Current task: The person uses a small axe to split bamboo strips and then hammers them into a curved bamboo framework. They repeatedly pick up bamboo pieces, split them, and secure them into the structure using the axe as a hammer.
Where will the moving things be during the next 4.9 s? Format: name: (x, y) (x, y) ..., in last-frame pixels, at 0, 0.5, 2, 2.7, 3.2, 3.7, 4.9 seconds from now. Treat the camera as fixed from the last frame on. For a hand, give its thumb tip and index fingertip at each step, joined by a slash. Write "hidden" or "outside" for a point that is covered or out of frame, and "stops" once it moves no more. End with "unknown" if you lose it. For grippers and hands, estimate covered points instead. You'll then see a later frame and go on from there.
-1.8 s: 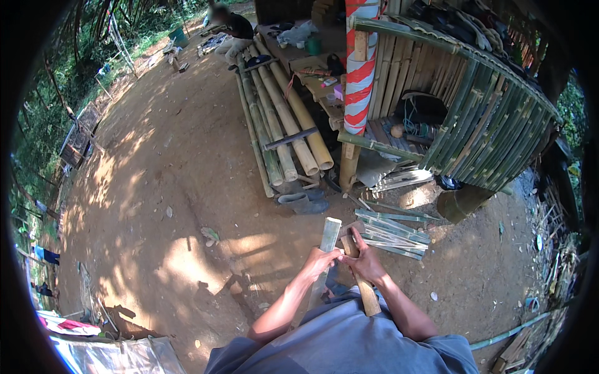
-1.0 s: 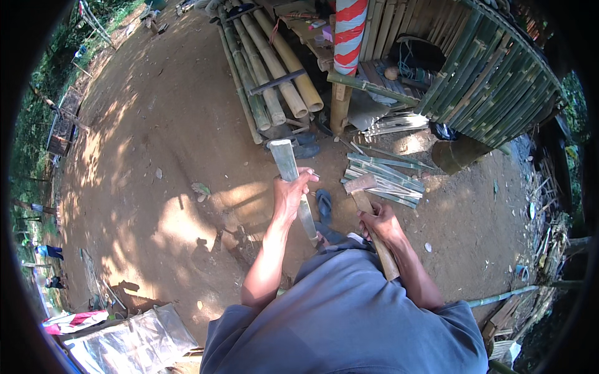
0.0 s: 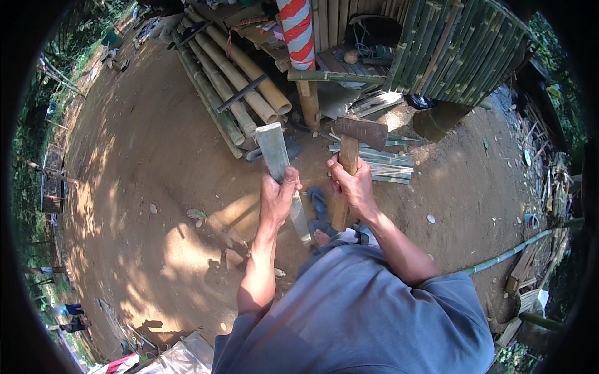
small axe with wooden handle: (348, 165) (407, 134) (346, 70) (344, 66) (347, 66) stops
green split bamboo slat: (285, 185) (316, 141) (332, 93) (340, 94) stops
small metal nail: (330, 168) (393, 128) hidden hidden hidden hidden hidden
left hand: (290, 166)/(289, 161) (332, 100)/(331, 114) (338, 78)/(334, 76) (338, 73)/(336, 72) (335, 73)/(334, 74) (335, 74)/(334, 73) (339, 76)/(338, 73)
right hand: (332, 161)/(334, 166) (393, 130)/(393, 133) (344, 72)/(343, 72) (340, 67)/(343, 71) (340, 65)/(343, 71) (340, 64)/(343, 70) (350, 64)/(353, 62)

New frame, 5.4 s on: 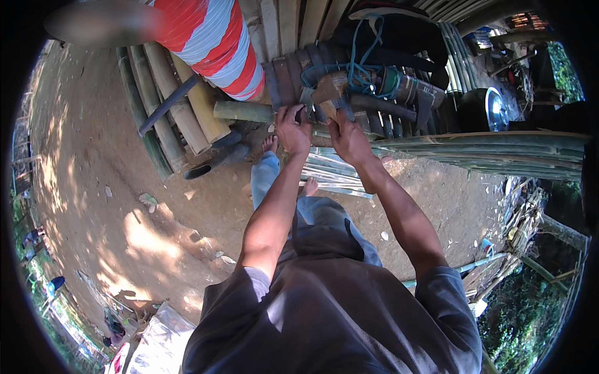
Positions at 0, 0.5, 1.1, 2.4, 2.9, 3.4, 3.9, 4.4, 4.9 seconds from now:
small axe with wooden handle: (331, 110) (343, 140) (351, 152) (324, 119) (339, 122) (334, 113) (322, 117) (326, 109) (321, 120)
left hand: (303, 113)/(300, 106) (298, 134)/(291, 147) (296, 135)/(295, 151) (299, 135)/(291, 147) (301, 137)/(292, 145) (303, 136)/(295, 153) stops
right hand: (329, 122)/(337, 120) (336, 137)/(341, 138) (343, 141)/(342, 141) (327, 130)/(329, 111) (337, 127)/(341, 114) (332, 121)/(335, 106) (329, 127)/(331, 112) (327, 120)/(331, 108) (328, 125)/(334, 114)

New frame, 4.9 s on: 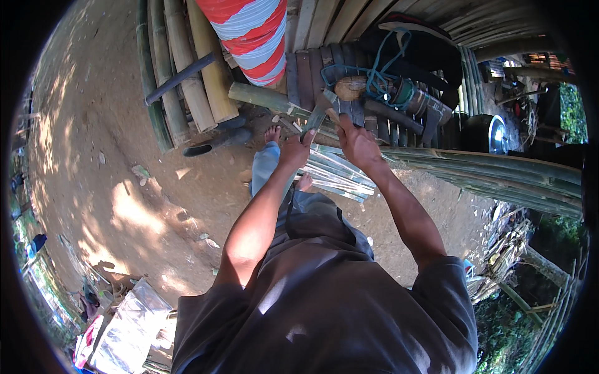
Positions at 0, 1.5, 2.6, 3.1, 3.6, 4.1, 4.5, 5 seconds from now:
small axe with wooden handle: (334, 117) (342, 111) (349, 118) (371, 159) (380, 175) (316, 210) (312, 215) (305, 251)
green split bamboo slat: (298, 152) (298, 150) (300, 149) (282, 170) (285, 194) (197, 221) (167, 197) (193, 182)
left hand: (312, 131)/(303, 145) (313, 131)/(304, 148) (314, 130)/(305, 146) (289, 134)/(291, 159) (313, 167)/(303, 185) (311, 229)/(292, 215) (295, 239)/(284, 221) (217, 236)/(214, 206)
right hand: (341, 123)/(348, 114) (341, 120)/(346, 115) (339, 124)/(346, 121) (363, 153)/(362, 152) (365, 178)/(366, 171) (309, 217)/(312, 202) (300, 225)/(302, 211) (295, 252)/(305, 236)

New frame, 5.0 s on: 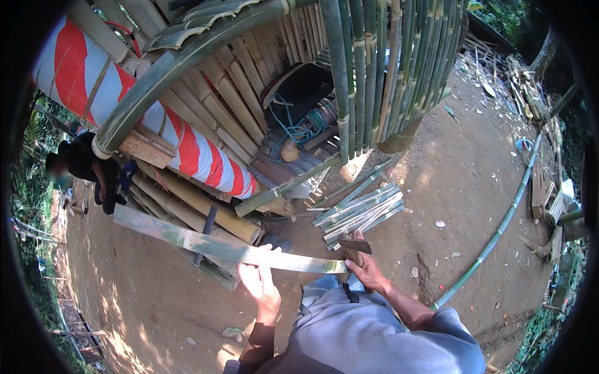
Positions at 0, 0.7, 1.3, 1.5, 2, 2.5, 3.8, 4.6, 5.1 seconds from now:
small axe with wooden handle: (356, 256) (365, 195) (346, 172) (348, 173) (347, 169) (345, 168) stops
green split bamboo slat: (239, 252) (301, 97) (315, 130) (327, 144) (329, 140) (319, 118) (319, 118) (320, 129) (320, 132)
left hand: (262, 261)/(252, 249) (333, 135)/(326, 126) (329, 124)/(325, 111) (342, 134)/(336, 118) (332, 106)/(329, 95) (325, 99)/(320, 88) (318, 90)/(313, 83) (300, 81)/(300, 73) (315, 100)/(307, 92)
right hand: (347, 262)/(348, 249) (356, 194)/(357, 186) (335, 175)/(336, 171) (337, 173)/(337, 167) (337, 168)/(334, 163) (335, 166)/(333, 164) stops

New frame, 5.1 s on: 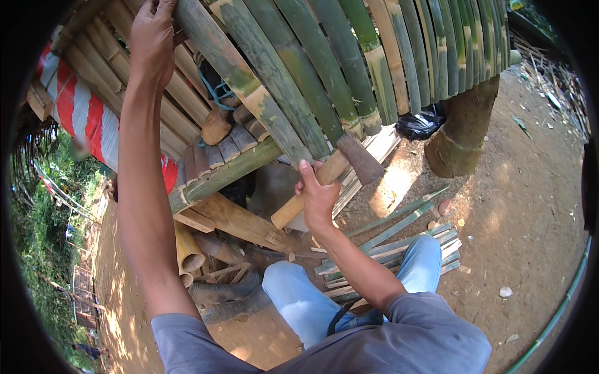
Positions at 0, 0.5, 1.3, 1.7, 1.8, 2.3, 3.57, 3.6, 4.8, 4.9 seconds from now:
green split bamboo slat: (227, 64) (221, 59) (204, 13) (203, 13) (203, 12) (205, 12) (216, 31) (217, 30) (230, 67) (230, 68)
left hand: outside (223, 41)/(227, 46) (230, 36)/(234, 35) (230, 37)/(234, 36) (230, 37)/(234, 35) (230, 39)/(236, 35) (222, 34)/(228, 40) (222, 34)/(228, 40) (211, 35)/(219, 37) (212, 36)/(219, 38)

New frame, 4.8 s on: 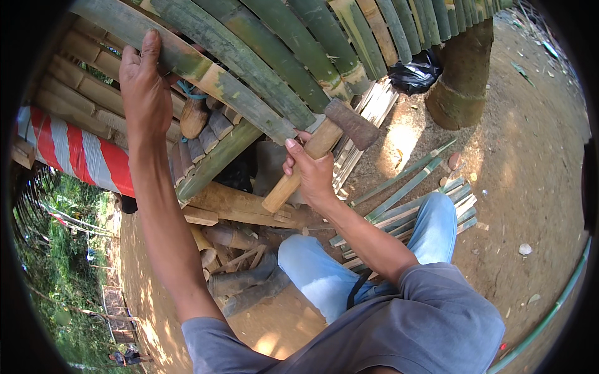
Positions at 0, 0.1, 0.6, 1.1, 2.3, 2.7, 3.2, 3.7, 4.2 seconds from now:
small axe with wooden handle: (321, 142) (320, 142) (323, 142) (324, 141) (356, 175) (358, 127) (348, 131) (347, 123) (367, 183)
green split bamboo slat: (183, 59) (183, 60) (197, 64) (199, 66) (227, 86) (229, 89) (226, 88) (228, 86) (238, 87)
right hand: (290, 140)/(292, 133) (289, 141)/(292, 133) (293, 140)/(294, 134) (293, 139)/(296, 138) (364, 183)/(355, 153) (364, 110)/(355, 101) (355, 105)/(348, 98) (358, 99)/(348, 89) (339, 185)/(336, 177)

